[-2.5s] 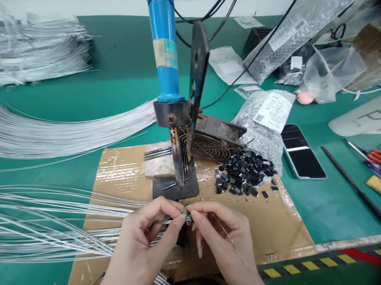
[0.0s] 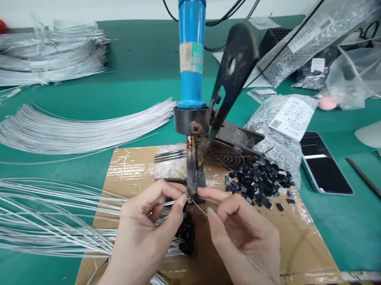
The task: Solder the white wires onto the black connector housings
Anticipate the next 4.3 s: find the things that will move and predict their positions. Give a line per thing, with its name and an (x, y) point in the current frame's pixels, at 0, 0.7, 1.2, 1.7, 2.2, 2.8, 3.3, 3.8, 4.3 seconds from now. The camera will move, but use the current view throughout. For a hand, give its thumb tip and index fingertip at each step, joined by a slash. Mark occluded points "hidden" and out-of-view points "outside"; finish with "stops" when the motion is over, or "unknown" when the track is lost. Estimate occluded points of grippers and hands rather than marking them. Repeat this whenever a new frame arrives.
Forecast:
thin silver solder wire: (226, 236) (227, 237) (226, 238) (226, 237) (225, 239) (225, 239) (227, 243) (223, 242) (222, 243)
right hand: (209, 210)/(217, 232) (208, 210)/(215, 233) (209, 211)/(215, 235) (209, 212)/(213, 233) (206, 214)/(212, 234) (204, 213)/(210, 232) (208, 214)/(211, 235) (206, 216)/(207, 232) (206, 217)/(207, 233)

